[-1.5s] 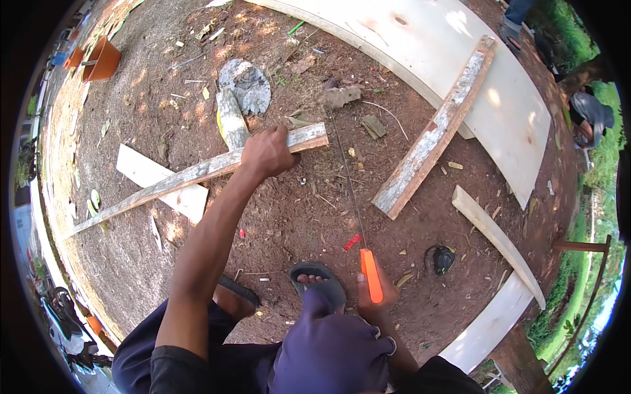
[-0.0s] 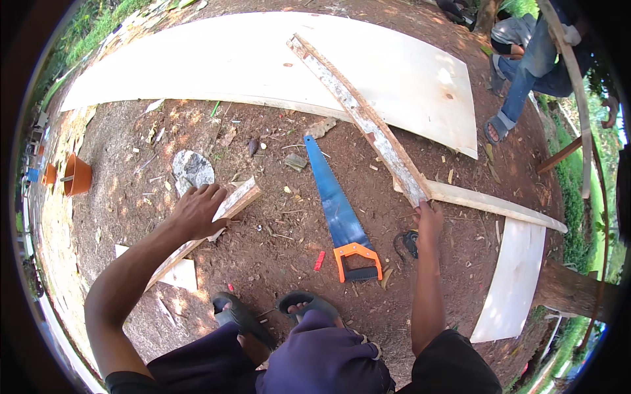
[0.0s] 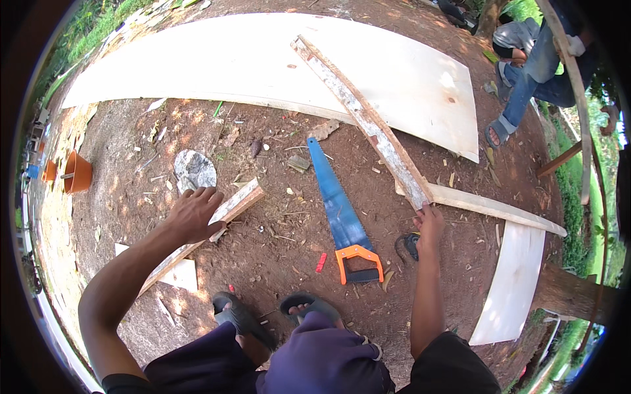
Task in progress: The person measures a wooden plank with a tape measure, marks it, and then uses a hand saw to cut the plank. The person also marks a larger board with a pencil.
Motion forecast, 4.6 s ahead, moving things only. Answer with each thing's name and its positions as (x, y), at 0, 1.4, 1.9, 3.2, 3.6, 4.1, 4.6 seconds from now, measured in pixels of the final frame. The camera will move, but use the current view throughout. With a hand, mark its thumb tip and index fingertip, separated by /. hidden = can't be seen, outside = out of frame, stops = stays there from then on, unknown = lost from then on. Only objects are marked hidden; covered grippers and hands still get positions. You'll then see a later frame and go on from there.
black and yellow tape measure: (412, 246) (347, 194) (379, 172) (440, 220) (475, 237) (494, 242) (494, 245)
long weathered wooden plank: (197, 239) (236, 226) stops
short weathered wooden plank: (370, 120) (365, 89) stops
left hand: (223, 224)/(218, 194) (339, 196)/(341, 193) (365, 160)/(373, 174) (418, 186)/(411, 186) (360, 135)/(359, 136) (388, 128)/(385, 141) (388, 130)/(388, 135)
right hand: (423, 202)/(426, 201) (326, 217)/(358, 181) (387, 190)/(393, 162) (438, 222)/(436, 210) (469, 236)/(467, 234) (488, 243)/(487, 240) (488, 248)/(486, 246)

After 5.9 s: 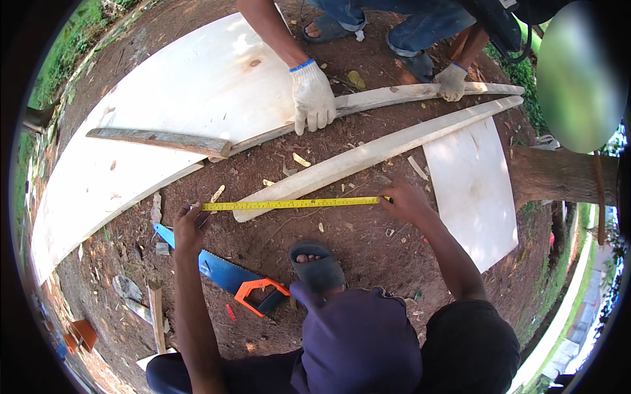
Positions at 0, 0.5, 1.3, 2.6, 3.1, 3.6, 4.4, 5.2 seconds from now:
black and yellow tape measure: (385, 200) (386, 201) (386, 204) (354, 163) (352, 166) (373, 165) (382, 165) (381, 138)
left hand: (200, 202)/(200, 201) (206, 204)/(206, 202) (207, 205)/(206, 204) (194, 211)/(198, 208) (239, 170)/(242, 170) (207, 171)/(203, 171) (207, 164)/(204, 163) (213, 162)/(212, 162)
right hand: (385, 202)/(384, 197) (384, 201)/(385, 196) (383, 204)/(383, 199) (347, 165)/(348, 160) (353, 164)/(354, 159) (372, 164)/(373, 160) (380, 165)/(382, 161) (378, 140)/(380, 134)

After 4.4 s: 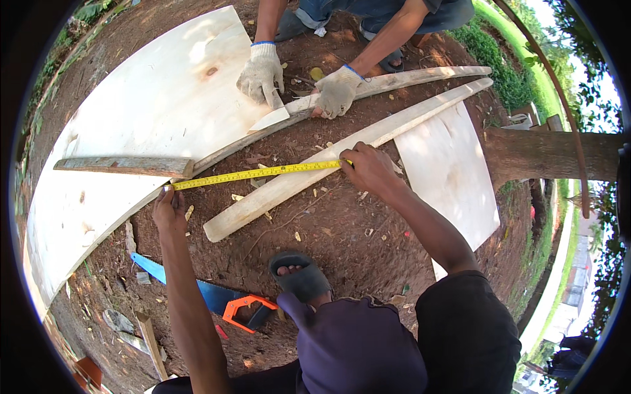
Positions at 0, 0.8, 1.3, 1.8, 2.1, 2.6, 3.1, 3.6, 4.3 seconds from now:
black and yellow tape measure: (348, 163) (343, 135) (334, 111) (334, 103) (333, 102) (337, 100) (338, 98) (346, 107) (174, 251)
left hand: (169, 186)/(167, 184) (174, 183)/(173, 183) (168, 184)/(166, 183) (165, 187)/(167, 183) (163, 189)/(165, 186) (162, 189)/(163, 184) (161, 188)/(161, 183) (168, 196)/(168, 192) (119, 339)/(121, 337)
right hand: (346, 163)/(347, 159) (341, 136)/(343, 130) (333, 113)/(333, 107) (333, 104)/(334, 99) (332, 103)/(331, 97) (334, 101)/(332, 97) (335, 99)/(334, 94) (341, 109)/(340, 104) (198, 218)/(199, 208)

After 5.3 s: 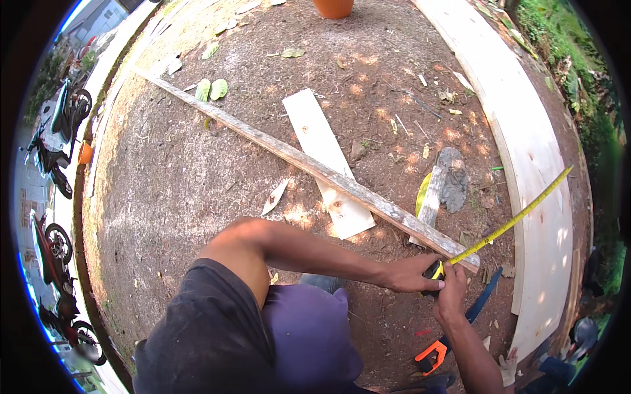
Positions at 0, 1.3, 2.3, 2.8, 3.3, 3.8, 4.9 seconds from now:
black and yellow tape measure: (435, 274) (362, 196) (333, 183) (332, 178) (333, 177) (320, 173) (333, 187)
left hand: (440, 288)/(440, 261) (363, 208)/(353, 200) (334, 190)/(328, 184) (328, 185)/(322, 178) (335, 185)/(328, 179) (369, 203)/(366, 200) (368, 205)/(363, 202)
right hand: (448, 263)/(443, 265) (402, 222)/(386, 225) (388, 241)/(383, 242) (387, 235)/(392, 227) (378, 238)/(384, 224) (377, 237)/(385, 224) (373, 240)/(382, 225)

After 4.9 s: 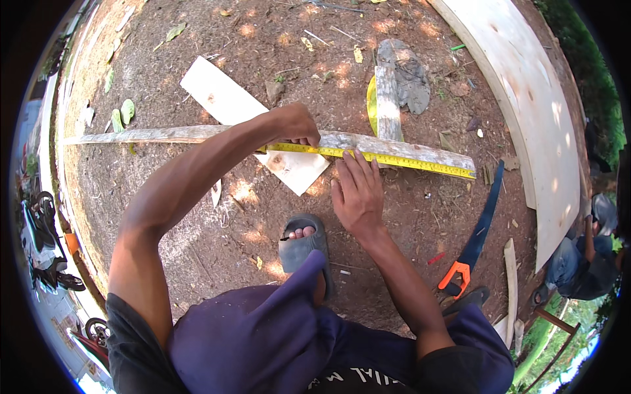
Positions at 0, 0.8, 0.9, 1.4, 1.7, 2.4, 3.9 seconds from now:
hand saw with orange handle: (478, 235) (478, 235) (478, 235) (478, 235) (476, 239) (487, 248) (368, 192)
black and yellow tape measure: (259, 149) (245, 152) (246, 153) (409, 217) (431, 230) stops
long weathered wooden plank: (271, 136) (271, 136) (271, 136) (295, 148) (296, 142) (273, 126) (290, 125)
left hand: (316, 144)/(311, 144) (314, 145)/(305, 142) (313, 145)/(304, 143) (307, 149)/(301, 139) (310, 148)/(305, 136) (307, 138)/(299, 129) (359, 139)/(349, 135)
right hand: (337, 183)/(339, 163) (248, 134)/(245, 143) (249, 137)/(245, 146) (397, 212)/(420, 220) (446, 274)/(453, 274) (470, 281)/(475, 277) (348, 248)/(367, 229)

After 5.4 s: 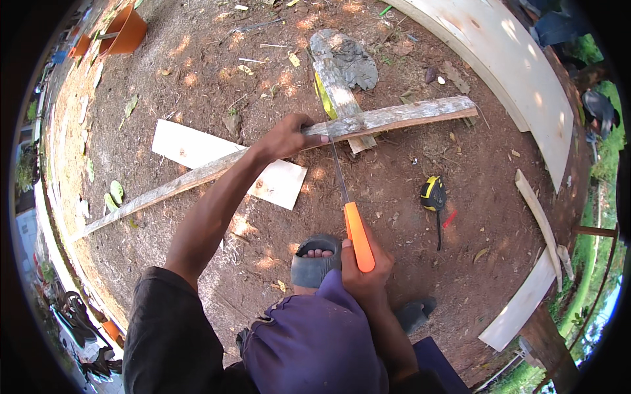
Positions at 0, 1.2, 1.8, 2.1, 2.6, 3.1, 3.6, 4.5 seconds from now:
hand saw with orange handle: (343, 185) (343, 162) (328, 131) (334, 147) (501, 127) (552, 137) (476, 150) (495, 181)
long weathered wooden plank: (261, 150) (264, 151) (242, 161) (241, 160) (263, 151) (337, 114) (317, 112) (338, 117)
left hand: (321, 143)/(312, 131) (312, 146)/(309, 131) (323, 149)/(313, 126) (325, 144)/(321, 127) (312, 143)/(308, 129) (406, 105)/(400, 98) (382, 116)/(380, 75) (388, 110)/(388, 100)
right hand: (346, 245)/(356, 215) (344, 222)/(357, 193) (349, 192)/(352, 183) (352, 209)/(357, 196) (476, 215)/(476, 213) (555, 208)/(565, 177) (472, 217)/(475, 197) (469, 233)/(477, 211)

